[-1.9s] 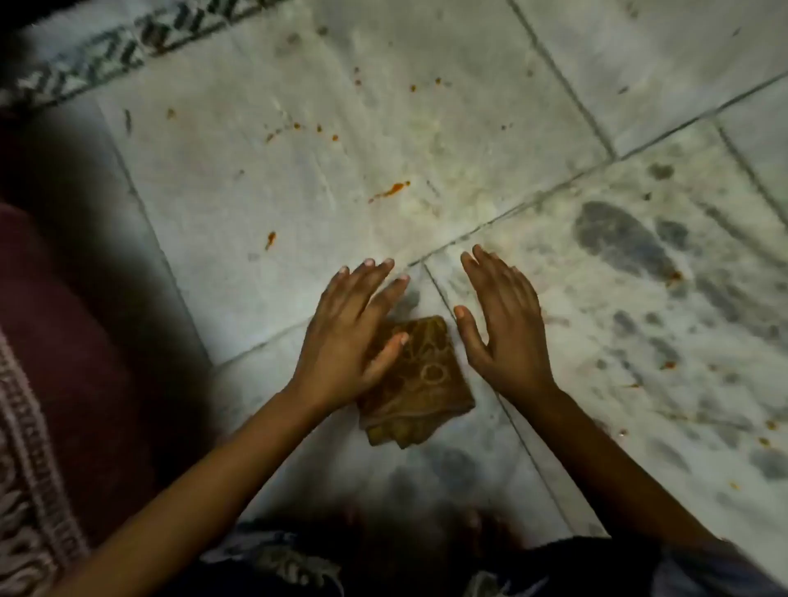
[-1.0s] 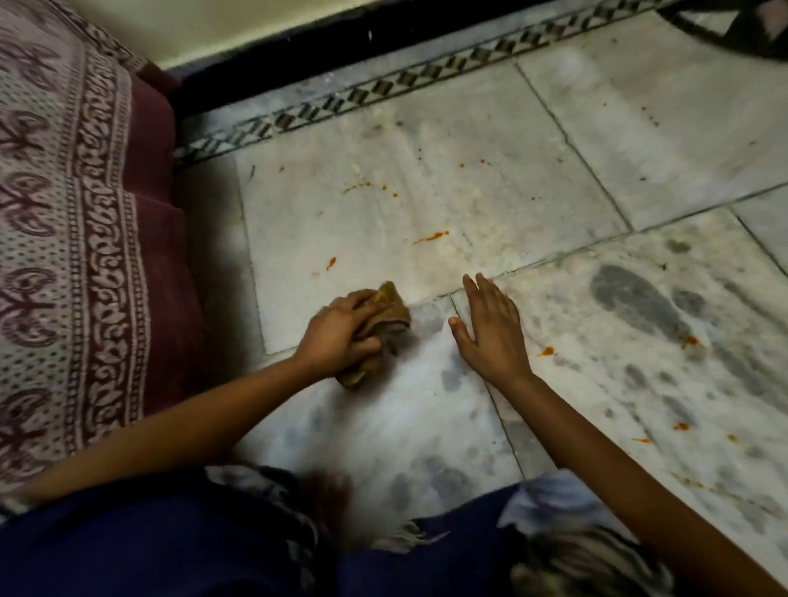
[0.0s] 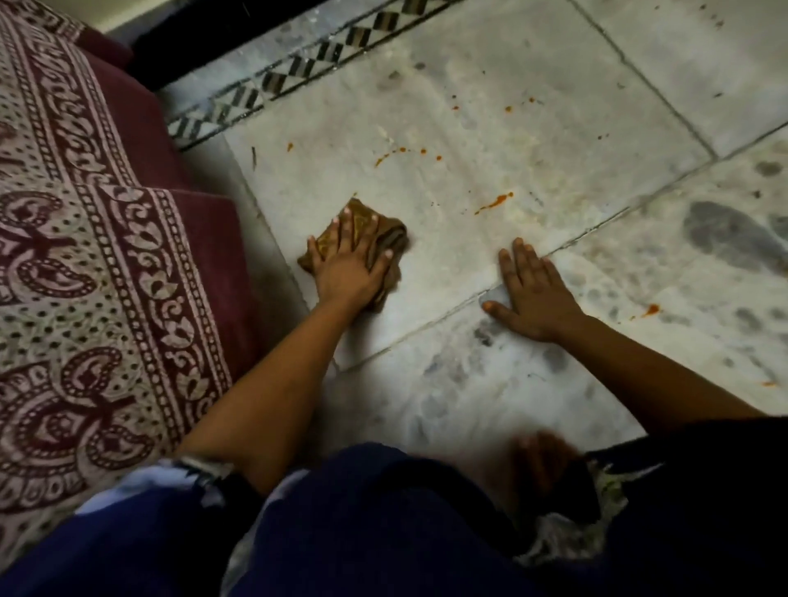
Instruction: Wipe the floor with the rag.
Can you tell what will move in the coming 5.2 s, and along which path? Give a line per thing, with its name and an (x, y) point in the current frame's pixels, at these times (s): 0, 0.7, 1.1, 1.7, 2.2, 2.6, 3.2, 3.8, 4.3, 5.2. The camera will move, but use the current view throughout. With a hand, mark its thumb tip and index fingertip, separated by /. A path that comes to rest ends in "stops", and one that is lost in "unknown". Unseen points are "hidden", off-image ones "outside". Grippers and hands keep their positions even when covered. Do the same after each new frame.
brown patterned rag: (357, 249) (376, 281) (378, 250) (335, 230) (339, 233) (350, 185) (380, 183) (358, 200) (342, 164) (341, 133)
left hand: (389, 251)/(375, 219) (405, 296)/(393, 257) (409, 262)/(392, 228) (360, 238)/(342, 208) (369, 242)/(352, 213) (383, 189)/(360, 163) (410, 197)/(397, 169) (386, 220)/(376, 190) (370, 185)/(357, 156) (377, 140)/(357, 123)
right hand: (485, 303)/(503, 247) (483, 295)/(503, 251) (497, 274)/(522, 228) (479, 245)/(519, 205) (481, 247)/(518, 207) (486, 245)/(524, 206) (505, 238)/(545, 201) (490, 225)/(536, 194) stops

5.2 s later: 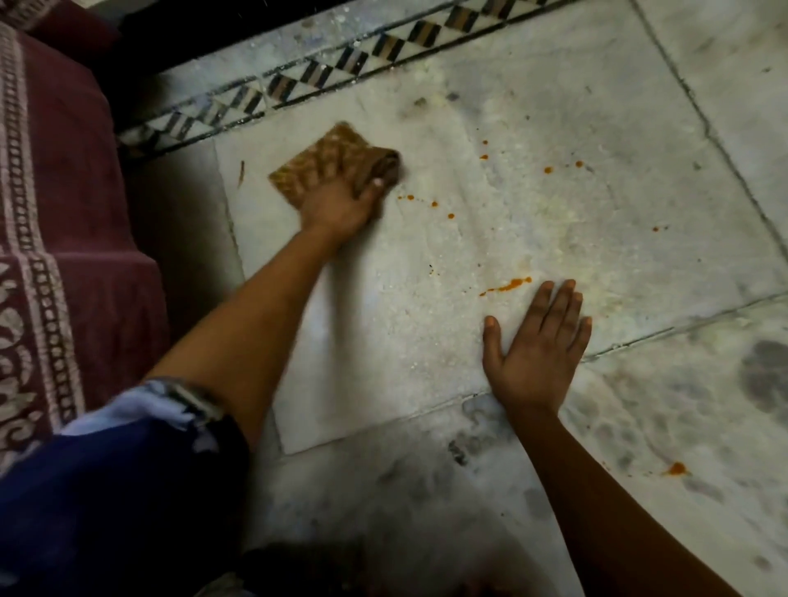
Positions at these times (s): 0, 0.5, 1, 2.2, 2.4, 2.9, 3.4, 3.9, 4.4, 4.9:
brown patterned rag: (336, 172) (400, 190) (399, 201) (507, 284) (466, 230) (424, 222) (416, 176) (445, 183) (455, 154) (469, 149)
left hand: (382, 182)/(365, 155) (442, 207)/(432, 169) (436, 216)/(428, 175) (528, 328)/(543, 281) (494, 259)/(498, 216) (460, 239)/(456, 198) (447, 194)/(440, 156) (461, 213)/(467, 177) (472, 181)/(476, 145) (492, 172)/(492, 139)
right hand: (495, 314)/(556, 284) (495, 316)/(554, 286) (523, 321)/(587, 284) (532, 337)/(600, 302) (533, 338)/(602, 302) (539, 337)/(603, 302) (545, 276)/(594, 239) stops

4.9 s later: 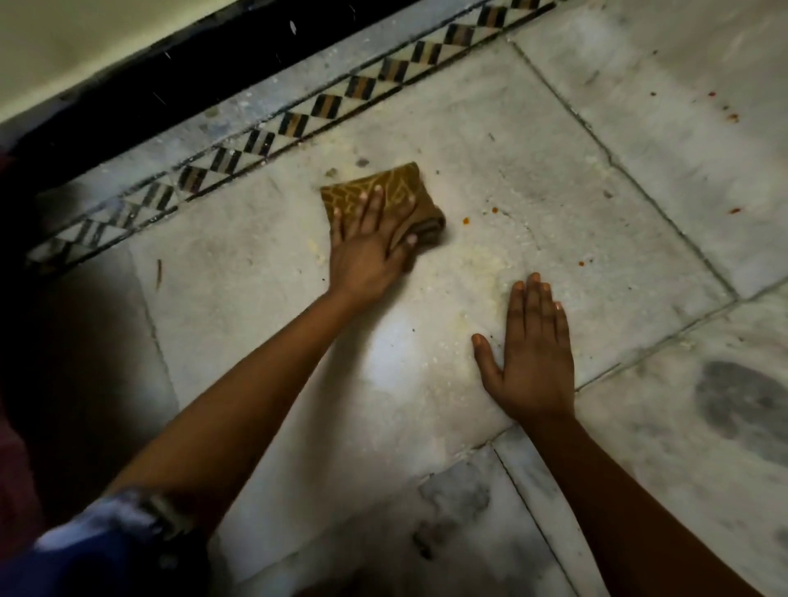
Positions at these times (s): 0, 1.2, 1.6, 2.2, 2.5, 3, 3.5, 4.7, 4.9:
brown patterned rag: (383, 214) (449, 228) (478, 245) (559, 224) (585, 244) (574, 217) (463, 124) (412, 246) (469, 293)
left hand: (409, 234)/(405, 199) (469, 257)/(473, 214) (500, 279)/(505, 231) (584, 260)/(593, 214) (611, 286)/(619, 235) (608, 254)/(603, 205) (515, 136)/(488, 106) (433, 274)/(436, 237) (469, 329)/(495, 292)
right hand: (479, 329)/(522, 283) (557, 326)/(615, 291) (560, 326)/(617, 291) (586, 323)/(657, 297) (586, 324)/(654, 299) (587, 323)/(655, 299) (585, 326)/(656, 299) (583, 373)/(637, 327) (582, 362)/(633, 327)

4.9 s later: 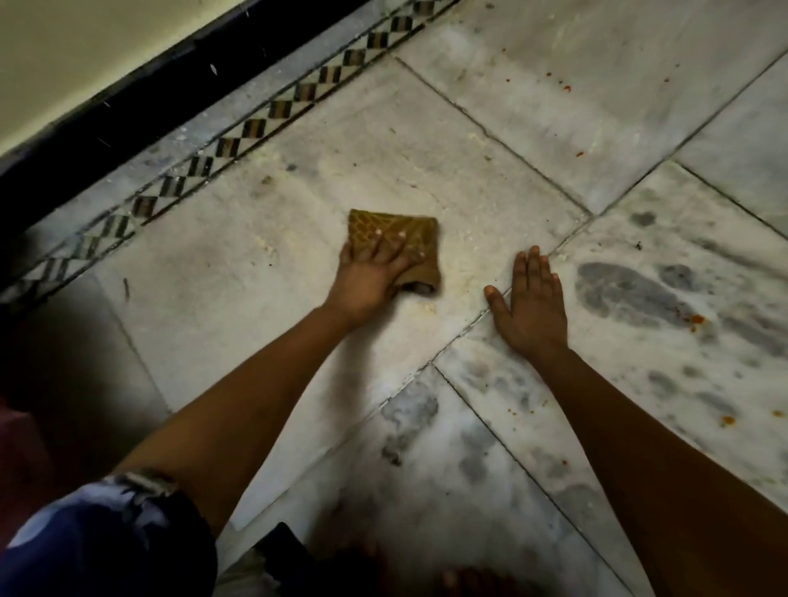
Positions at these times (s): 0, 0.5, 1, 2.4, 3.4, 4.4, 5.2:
brown patterned rag: (394, 251) (406, 281) (525, 139) (502, 60) (470, 19) (518, 49) (488, 100)
left hand: (400, 279)/(415, 247) (404, 261)/(414, 249) (539, 100)/(534, 124) (536, 80)/(522, 52) (496, 19)/(478, 3) (546, 62)/(536, 37) (506, 121)/(501, 90)
right hand: (489, 285)/(523, 251) (538, 255)/(565, 223) (673, 186)/(694, 151) (596, 130)/(638, 113) (597, 130)/(641, 110) (597, 131)/(639, 112) (639, 150)/(684, 129)

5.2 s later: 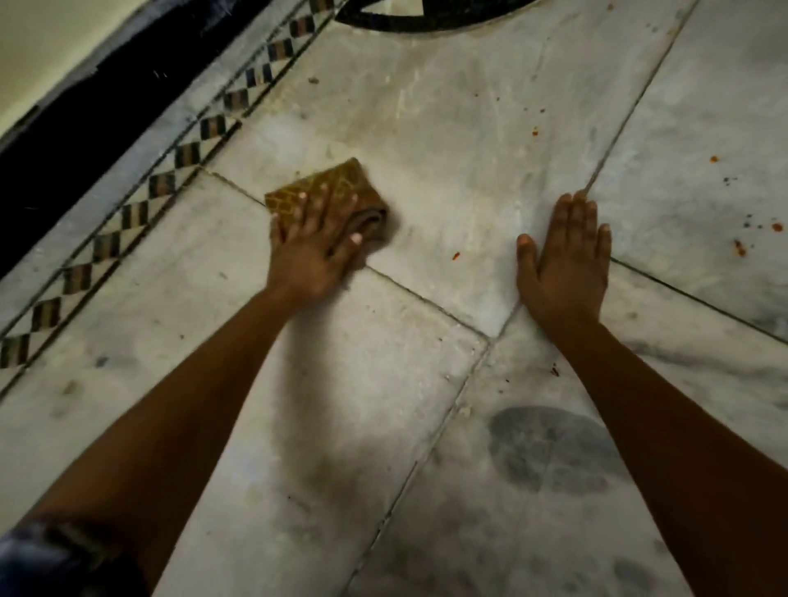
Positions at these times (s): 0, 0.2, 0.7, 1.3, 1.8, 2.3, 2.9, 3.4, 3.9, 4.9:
brown patterned rag: (329, 211) (325, 161) (343, 130) (441, 83) (499, 84) (506, 80) (538, 68) outside (630, 1) (549, 73)
left hand: (357, 233)/(343, 192) (366, 168)/(345, 138) (380, 136)/(357, 109) (476, 94)/(455, 63) (534, 105)/(520, 68) (541, 96)/(531, 61) (559, 86)/(568, 50) (629, 9)/outside (655, 21)/outside (562, 104)/(567, 67)
right hand: (523, 238)/(569, 197) (540, 223)/(588, 183) (558, 200)/(612, 162) (559, 197)/(610, 163) (559, 199)/(609, 164) (588, 157)/(644, 125) (587, 141)/(638, 111) stops

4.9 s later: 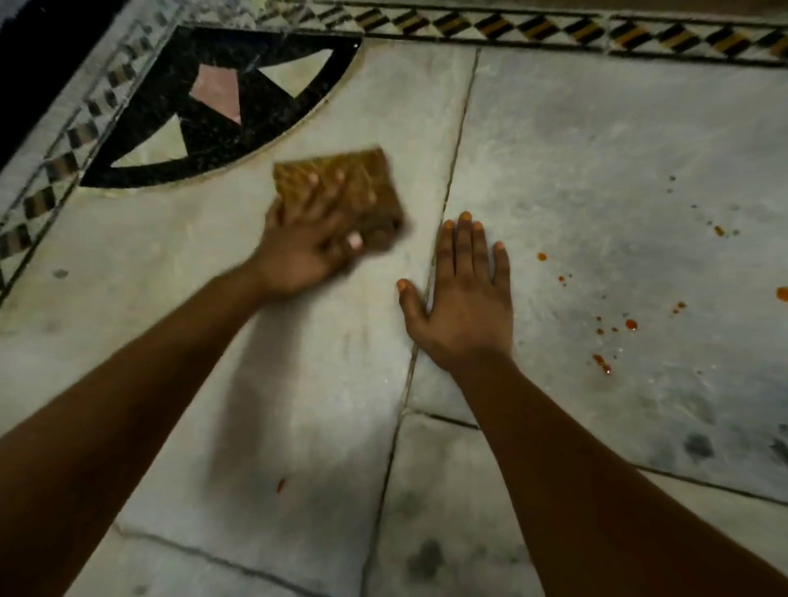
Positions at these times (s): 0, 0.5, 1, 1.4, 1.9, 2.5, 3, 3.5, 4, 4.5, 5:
brown patterned rag: (339, 202) (313, 176) (298, 273) (203, 345) (183, 473) (114, 446) (153, 510) (211, 483) (151, 387) outside hidden
left hand: (363, 235)/(360, 185) (342, 200)/(333, 160) (333, 296)/(324, 246) (234, 361)/(225, 315) (224, 504)/(207, 436) (160, 467)/(138, 412) (193, 556)/(183, 467) (258, 541)/(258, 446) (189, 409)/(182, 360) outside unknown
right hand: (406, 279)/(451, 220) (406, 280)/(453, 219) (416, 295)/(445, 239) (361, 477)/(388, 400) (354, 502)/(381, 419) (355, 497)/(381, 416) (347, 504)/(381, 417) (342, 542)/(381, 418) (335, 531)/(378, 417) outside unknown

